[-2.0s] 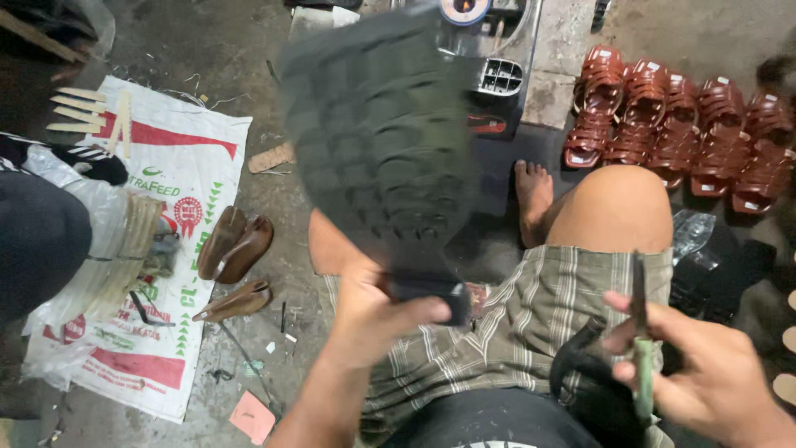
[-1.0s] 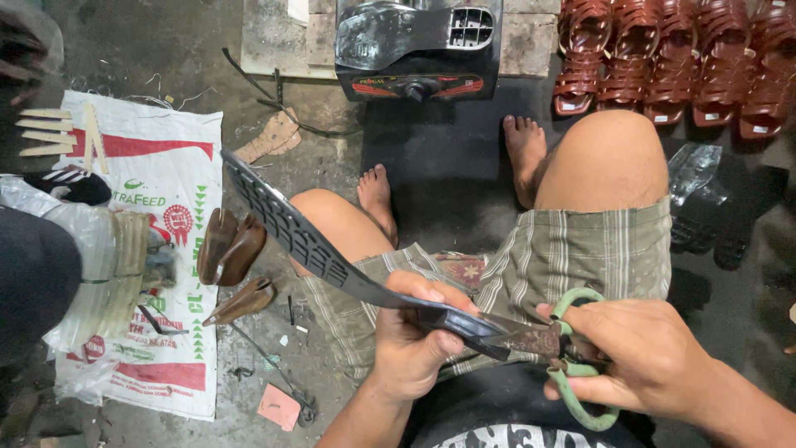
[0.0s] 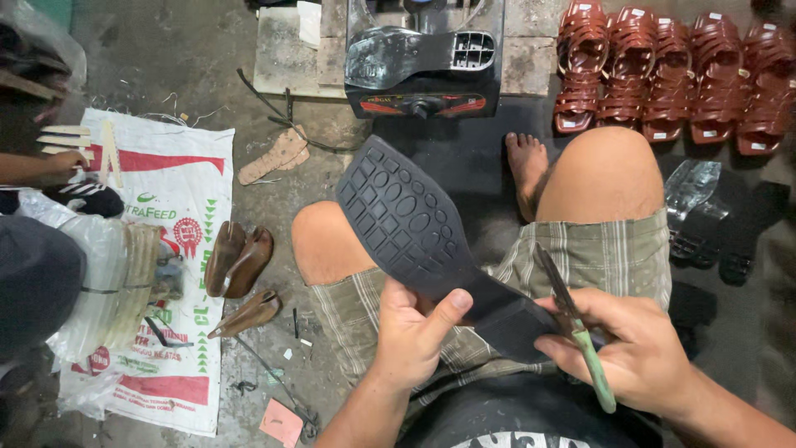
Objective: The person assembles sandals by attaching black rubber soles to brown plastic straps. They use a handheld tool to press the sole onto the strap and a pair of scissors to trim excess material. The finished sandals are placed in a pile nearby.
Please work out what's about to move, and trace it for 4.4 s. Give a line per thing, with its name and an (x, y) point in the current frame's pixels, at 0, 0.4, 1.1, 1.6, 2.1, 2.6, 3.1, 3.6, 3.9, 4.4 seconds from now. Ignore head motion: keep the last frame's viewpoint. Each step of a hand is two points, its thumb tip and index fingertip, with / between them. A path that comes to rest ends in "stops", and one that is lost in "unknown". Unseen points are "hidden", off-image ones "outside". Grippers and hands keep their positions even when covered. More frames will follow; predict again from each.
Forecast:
black rubber sole: (448, 268) (430, 298) (436, 316) (439, 293) (466, 328) (464, 354) (500, 366) (335, 305) (503, 358) (415, 279)
green-handled scissors: (577, 326) (565, 345) (553, 348) (569, 316) (561, 343) (607, 372) (604, 370) (621, 366) (692, 294) (531, 76)
left hand: (463, 295)/(451, 259) (458, 315)/(441, 295) (472, 339)/(441, 298) (420, 289)/(419, 274) (462, 331)/(456, 311) (465, 368)/(466, 349) (495, 395)/(503, 367) (489, 385)/(490, 360) (497, 378)/(499, 353) (380, 285)/(382, 251)
right hand: (545, 350)/(544, 306) (564, 395)/(556, 315) (553, 394)/(539, 334) (555, 355)/(557, 302) (558, 386)/(561, 315) (625, 419)/(614, 341) (624, 413)/(610, 325) (664, 404)/(646, 326) (674, 318)/(672, 268) (541, 100)/(549, 98)

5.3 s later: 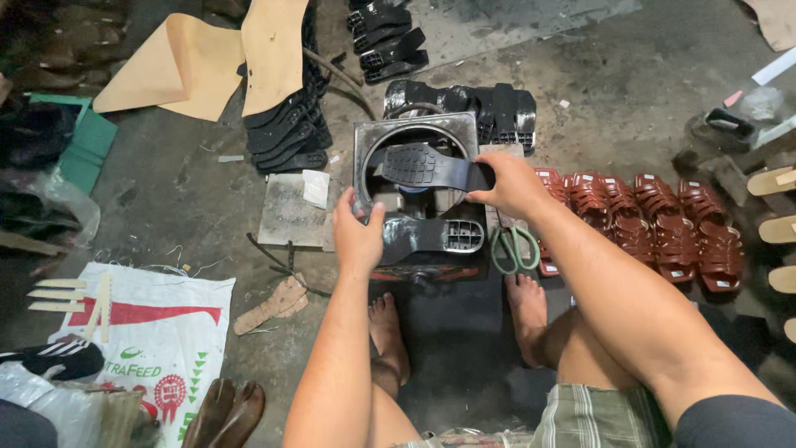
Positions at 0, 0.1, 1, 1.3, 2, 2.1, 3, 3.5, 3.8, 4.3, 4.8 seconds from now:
black rubber sole: (432, 171) (431, 172) (397, 182) (403, 183) (532, 382) (548, 382) (578, 408) stops
brown strappy sandal upper with tan insole: hidden hidden hidden hidden outside outside (445, 310) (361, 177) (322, 183) (420, 201) (437, 400)
left hand: (380, 207)/(349, 190) (388, 208)/(357, 186) (382, 224)/(365, 208) (387, 223)/(368, 208) (501, 368)/(495, 352) (514, 366)/(504, 335) (488, 393)/(470, 281) (487, 341)/(463, 310) (481, 340)/(456, 315) (423, 290)/(366, 257) (422, 365)/(409, 319)
right hand: (469, 198)/(478, 160) (467, 200)/(476, 163) (474, 174)/(479, 122) (656, 191)/(683, 157) outside outside (504, 346)/(501, 312) (372, 178)/(367, 162) (340, 182)/(334, 168) (441, 206)/(446, 192) (598, 421)/(601, 386)

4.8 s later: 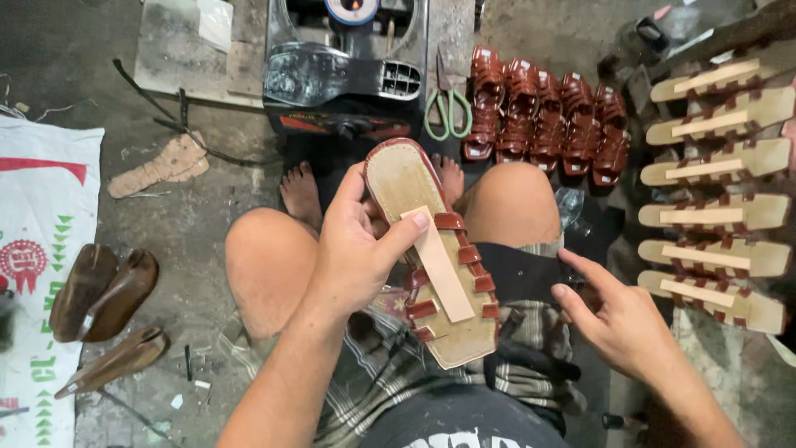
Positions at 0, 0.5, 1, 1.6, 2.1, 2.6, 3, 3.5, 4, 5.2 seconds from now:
black rubber sole: (522, 274) (695, 287) (511, 364) (498, 362) (487, 370) (473, 349) (502, 297) (482, 312) (474, 324) (493, 351)
brown strappy sandal upper with tan insole: (432, 255) (443, 319) (444, 318) (450, 355) (443, 316) (467, 285) (484, 262) (451, 290) (486, 278) (484, 319)
left hand: (421, 216)/(404, 168) (425, 285)/(404, 240) (424, 322)/(440, 265) (421, 354)/(453, 281) (470, 356)/(462, 297) (408, 319)/(410, 274) (417, 373)/(388, 271) (458, 347)/(434, 283) (468, 310)/(464, 258) (470, 359)/(467, 335)
right hand: (559, 289)/(563, 262) (724, 279)/(708, 260) (525, 336)/(506, 307) (514, 336)/(506, 303) (503, 349)/(496, 313) (511, 385)/(502, 320) (574, 276)/(568, 264) (520, 265)/(515, 244) (514, 309)/(515, 285) (542, 334)/(544, 313)

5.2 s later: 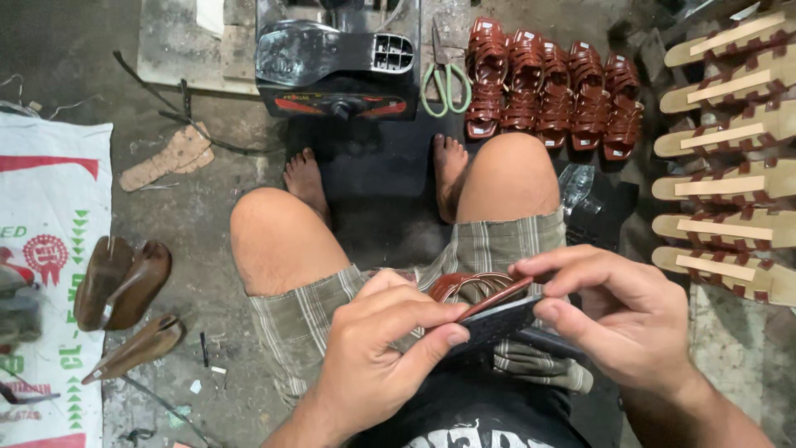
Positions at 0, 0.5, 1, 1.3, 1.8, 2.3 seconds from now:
black rubber sole: (495, 326) (495, 324) (460, 295) (448, 256) (443, 233) (471, 240)
brown strappy sandal upper with tan insole: (479, 294) (490, 285) (425, 223) (430, 288) (387, 250) (382, 243)
left hand: (464, 335)/(460, 310) (459, 307)/(452, 288) (397, 265)/(390, 245) (336, 257)/(312, 232) (507, 260)/(512, 234) (514, 257)/(501, 245)
right hand: (541, 306)/(543, 285) (534, 295)/(546, 284) (572, 317)/(576, 252) (520, 276)/(525, 237) (519, 258)/(526, 224) (537, 269)/(535, 239)

